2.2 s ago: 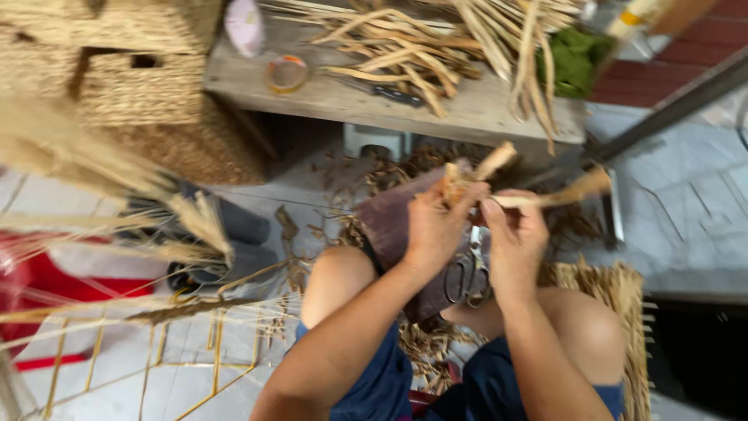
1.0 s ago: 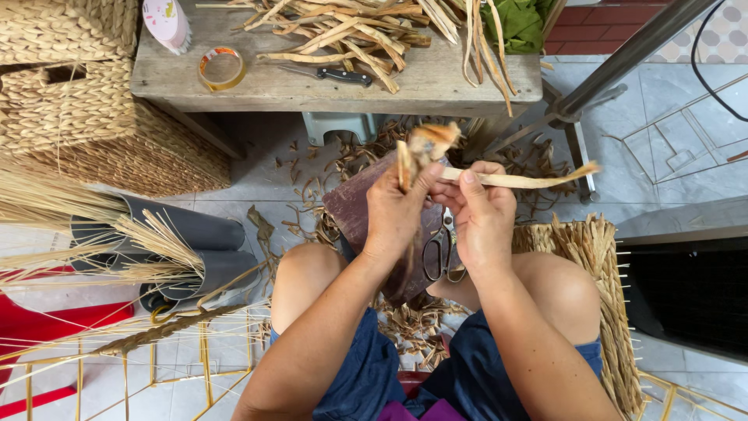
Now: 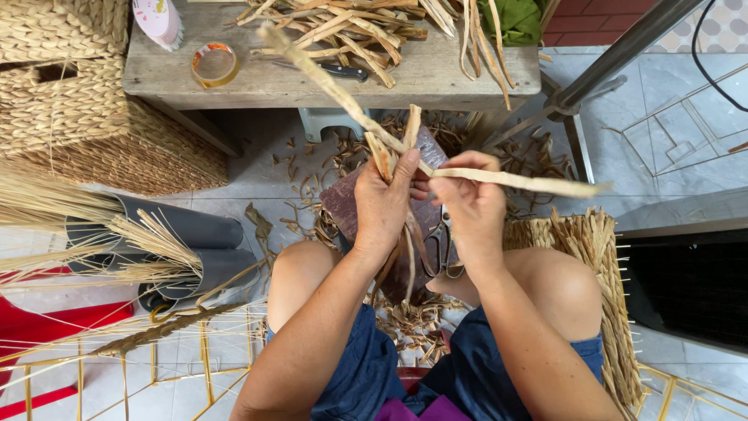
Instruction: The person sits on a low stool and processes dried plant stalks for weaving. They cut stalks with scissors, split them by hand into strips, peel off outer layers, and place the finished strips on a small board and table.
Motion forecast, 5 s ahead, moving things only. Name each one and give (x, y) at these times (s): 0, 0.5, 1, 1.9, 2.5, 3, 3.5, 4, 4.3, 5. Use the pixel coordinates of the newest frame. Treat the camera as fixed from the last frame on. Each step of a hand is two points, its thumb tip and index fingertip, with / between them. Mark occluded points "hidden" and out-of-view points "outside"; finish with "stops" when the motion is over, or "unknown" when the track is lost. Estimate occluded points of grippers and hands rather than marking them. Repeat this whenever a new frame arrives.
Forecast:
bundle of dried plant strips: (393, 187) (391, 195) (360, 192) (372, 226) (361, 192) (337, 186) (380, 177) (421, 197) (423, 203) (438, 211)
pale split plant stalk: (435, 173) (434, 171) (527, 160) (404, 220) hidden hidden hidden hidden hidden hidden
brown dried plant stalk: (386, 267) (386, 267) (386, 267) (386, 267) (386, 267) (395, 221) (409, 236) (456, 193) (462, 193) (439, 247)
left hand: (411, 155)/(413, 163) (390, 146)/(398, 150) (354, 132)/(362, 143) (402, 173)/(395, 169) (385, 160)/(386, 166) (363, 152)/(360, 157) (414, 180)/(397, 176) (453, 212)/(439, 190) (455, 215)/(443, 191) (455, 221)/(450, 197)
right hand: (439, 181)/(455, 164) (463, 169)/(465, 167) (516, 155)/(518, 152) (410, 240)/(413, 231) (401, 289)/(394, 278) (388, 216)/(404, 211) (412, 220)/(417, 206) (459, 207)/(466, 190) (464, 208)/(468, 196) (462, 207)/(459, 204)

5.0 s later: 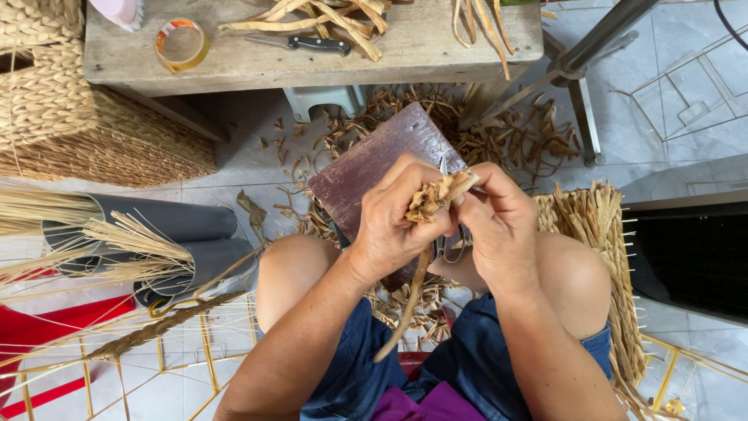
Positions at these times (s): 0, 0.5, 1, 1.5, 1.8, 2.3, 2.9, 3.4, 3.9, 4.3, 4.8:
bundle of dried plant strips: (430, 199) (422, 185) (393, 175) (404, 176) (359, 168) (384, 176) (406, 167) (397, 165) (399, 179) stops
brown dried plant stalk: (427, 251) (468, 180) (448, 182) (451, 177) (448, 185) (435, 172) (453, 170) (443, 176) (443, 171) (439, 174) (438, 173)
left hand: (449, 209)/(442, 184) (452, 184)/(437, 167) (421, 166)/(424, 160) (433, 169)/(435, 157) (394, 149)/(391, 135) (402, 144)/(411, 152) (440, 175)/(419, 158) (423, 158)/(422, 148) (426, 159)/(429, 154) (416, 153)/(419, 153) (430, 160)/(429, 160)
right hand: (457, 193)/(453, 190) (480, 177)/(472, 168) (464, 169)/(463, 162) (489, 163)/(486, 158) (497, 155)/(496, 154) (477, 163)/(477, 157) (470, 166)/(469, 155) (440, 173)/(451, 156) (474, 159)/(474, 155) (448, 167)/(453, 158) (464, 159)/(463, 156)

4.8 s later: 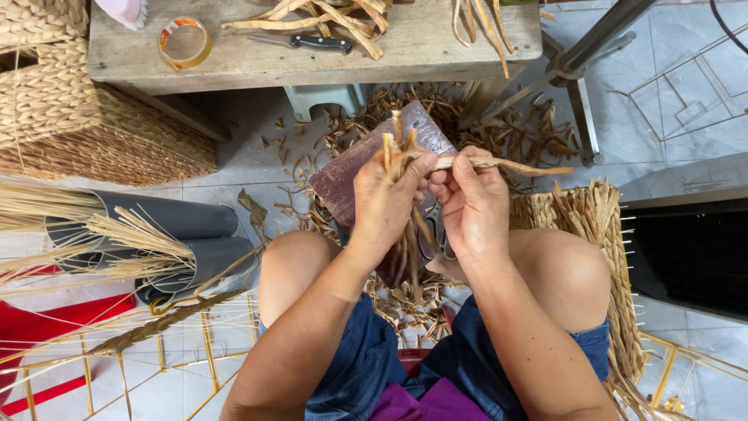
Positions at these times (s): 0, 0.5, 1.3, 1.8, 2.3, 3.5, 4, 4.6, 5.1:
bundle of dried plant strips: (400, 181) (397, 193) (401, 199) (386, 193) (392, 205) (366, 151) (395, 147) outside outside
brown dried plant stalk: (439, 163) (428, 165) (429, 168) (489, 157) (462, 129) hidden hidden hidden hidden
left hand: (431, 157)/(430, 157) (410, 140)/(415, 151) (412, 147)/(415, 159) (372, 129)/(376, 143) (431, 187)/(423, 174) (388, 124)/(390, 126) (373, 91)/(383, 88) (454, 138)/(455, 126) (405, 102)/(409, 94)
right hand: (465, 156)/(463, 153) (454, 158)/(455, 154) (448, 163)/(454, 159) (475, 154)/(480, 152) (433, 179)/(430, 170) (414, 235)/(416, 206) (410, 188)/(408, 176) outside outside

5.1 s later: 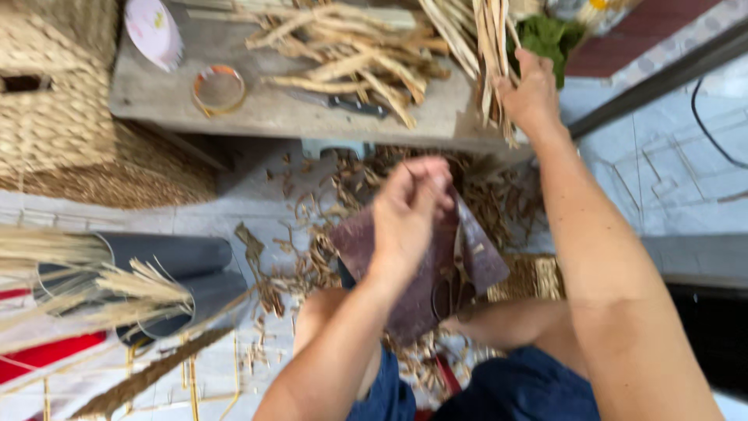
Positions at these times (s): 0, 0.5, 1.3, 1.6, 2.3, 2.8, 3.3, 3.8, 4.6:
left hand: (438, 178)/(442, 170) (367, 157)/(371, 152) (291, 407)/(273, 386) (277, 386)/(263, 375) (325, 290)/(322, 288) (303, 240)/(300, 237) (305, 220)/(298, 224) (320, 237)/(314, 240) (358, 188)/(350, 183)
right hand: (488, 68)/(515, 28) (585, 267)/(584, 241) (550, 384)/(546, 361) (609, 376)/(608, 362) outside (393, 380)/(385, 379) (381, 371)/(365, 361) (427, 318)/(423, 293) (534, 221)/(521, 200)

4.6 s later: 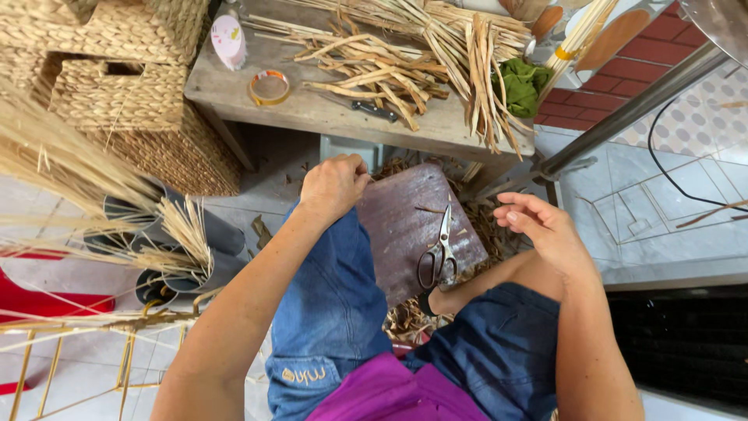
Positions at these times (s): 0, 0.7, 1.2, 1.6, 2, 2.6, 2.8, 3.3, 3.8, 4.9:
tan dried plant stalk: hidden (398, 66) (427, 29) (455, 137) (477, 170) (485, 171) (480, 171) (473, 180) (477, 172) (469, 162)
left hand: (367, 177)/(360, 173) (418, 77)/(424, 60) (424, 38)/(430, 20) (465, 134)/(467, 103) (469, 183)/(472, 164) (480, 177)/(478, 164) (474, 177)/(471, 166) (472, 181)/(467, 172) (475, 175)/(474, 161) (460, 157)/(465, 154)
right hand: (512, 214)/(502, 198) (465, 164)/(457, 157) (465, 168)/(457, 160) (509, 166)/(505, 160) (485, 178)/(497, 168) (483, 183)/(492, 176) (481, 181)/(489, 175) (473, 187)/(476, 186) (483, 176)/(490, 169) (485, 171)/(494, 157)

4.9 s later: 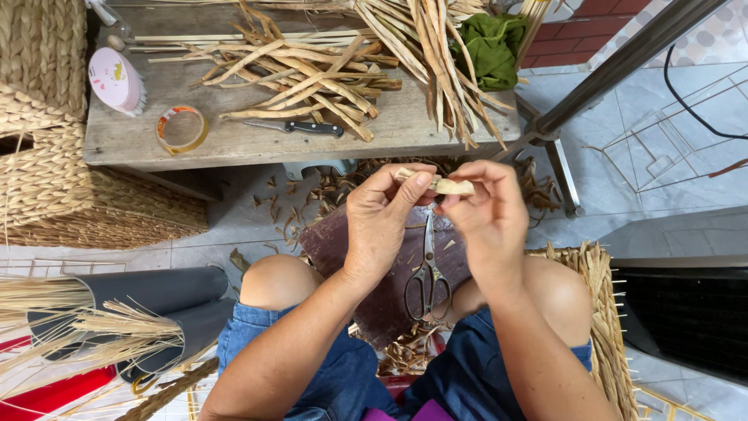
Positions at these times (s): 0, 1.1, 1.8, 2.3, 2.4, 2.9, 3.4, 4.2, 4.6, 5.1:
tan dried plant stalk: (436, 185) (440, 179) (436, 179) (428, 175) (427, 178) (433, 173) (439, 173) (434, 177) (440, 177) (365, 146)
left hand: (424, 179)/(430, 170) (407, 166)/(409, 160) (402, 159)/(409, 159) (416, 166)/(420, 166) (417, 167)/(421, 167) (413, 161)/(416, 173) (426, 169)/(423, 167) (420, 167)/(422, 167) (411, 164)/(415, 165) (387, 143)/(384, 146)
right hand: (456, 198)/(465, 175) (467, 171)/(470, 168) (454, 174)/(456, 170) (451, 180)/(460, 170) (435, 181)/(445, 173) (462, 172)/(464, 169) (456, 172)/(463, 165) (463, 172)/(467, 167) (448, 175)/(455, 171) (490, 161)/(494, 160)

